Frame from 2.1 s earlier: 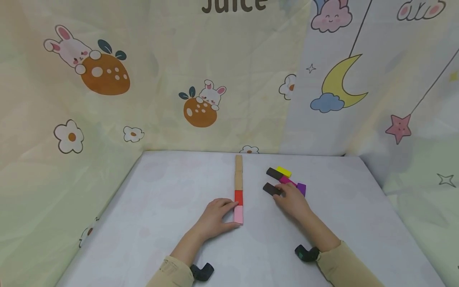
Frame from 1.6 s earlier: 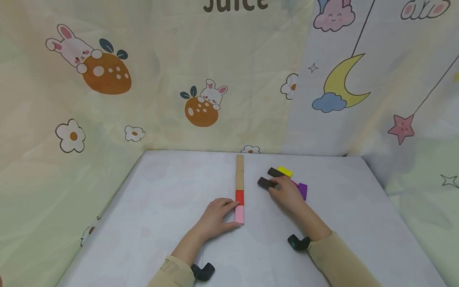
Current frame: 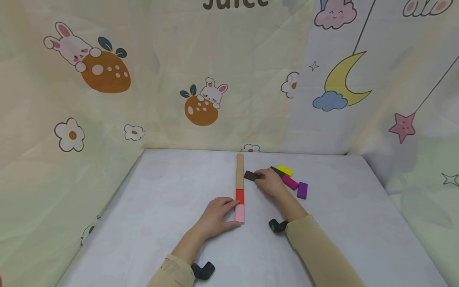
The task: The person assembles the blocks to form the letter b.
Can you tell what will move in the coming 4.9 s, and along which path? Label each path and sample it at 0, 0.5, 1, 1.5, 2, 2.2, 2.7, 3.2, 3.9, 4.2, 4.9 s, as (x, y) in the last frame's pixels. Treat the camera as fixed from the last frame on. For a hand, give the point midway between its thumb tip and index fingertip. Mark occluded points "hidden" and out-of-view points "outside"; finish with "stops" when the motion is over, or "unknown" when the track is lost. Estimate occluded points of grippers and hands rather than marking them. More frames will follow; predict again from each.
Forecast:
right hand: (257, 178) (257, 177) (257, 178) (257, 177) (259, 177) (265, 180) (278, 181) (275, 185) (278, 179) stops

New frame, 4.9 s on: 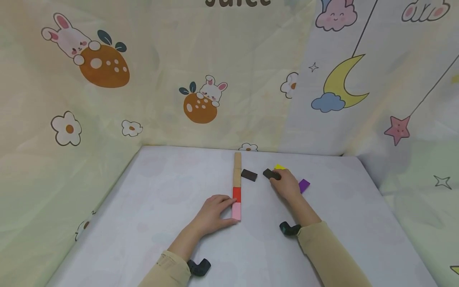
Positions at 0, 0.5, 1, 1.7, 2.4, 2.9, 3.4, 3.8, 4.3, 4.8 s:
dark brown block: (271, 175) (270, 177) (266, 180) stops
right hand: (275, 175) (273, 177) (269, 181) (267, 183) (266, 183) (266, 183) (266, 183) (266, 183) (273, 182) (300, 185)

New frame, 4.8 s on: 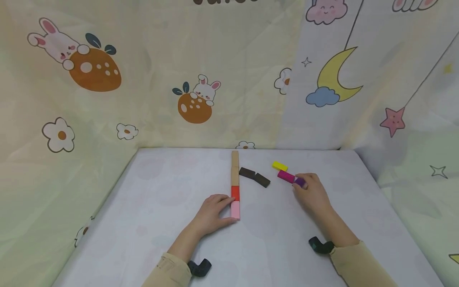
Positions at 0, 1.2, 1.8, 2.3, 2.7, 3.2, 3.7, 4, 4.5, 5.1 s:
purple block: (301, 182) (301, 183) (302, 183) (299, 182) (287, 187) (273, 192) stops
right hand: (297, 181) (306, 184) (305, 183) (302, 183) (290, 187) (276, 194) stops

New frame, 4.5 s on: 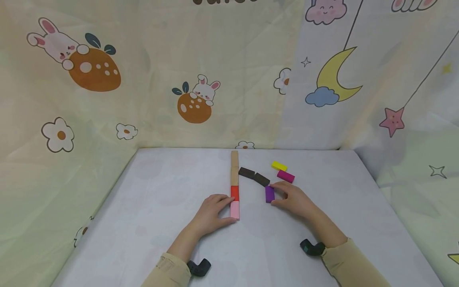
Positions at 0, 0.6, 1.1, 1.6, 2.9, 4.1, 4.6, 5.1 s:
right hand: (272, 195) (274, 195) (275, 194) (274, 195) (292, 182) (289, 186) stops

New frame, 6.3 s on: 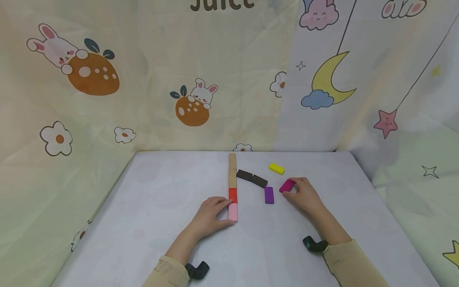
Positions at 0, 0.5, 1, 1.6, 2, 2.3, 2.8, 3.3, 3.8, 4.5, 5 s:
magenta block: (287, 187) (286, 187) (279, 198) (268, 207) (264, 211) stops
right hand: (290, 187) (287, 189) (280, 200) (269, 210) (268, 218) (268, 218) (268, 219) (267, 219) (274, 205) (290, 172) (289, 170)

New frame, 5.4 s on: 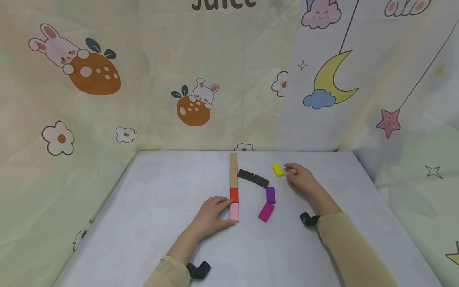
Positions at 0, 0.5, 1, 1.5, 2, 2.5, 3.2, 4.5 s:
yellow block: (278, 169) (277, 169) (277, 169) (278, 170) (278, 171) (278, 171) (277, 172) (275, 185)
right hand: (288, 170) (280, 168) (281, 169) (282, 170) (281, 172) (284, 169) (284, 172) (283, 187)

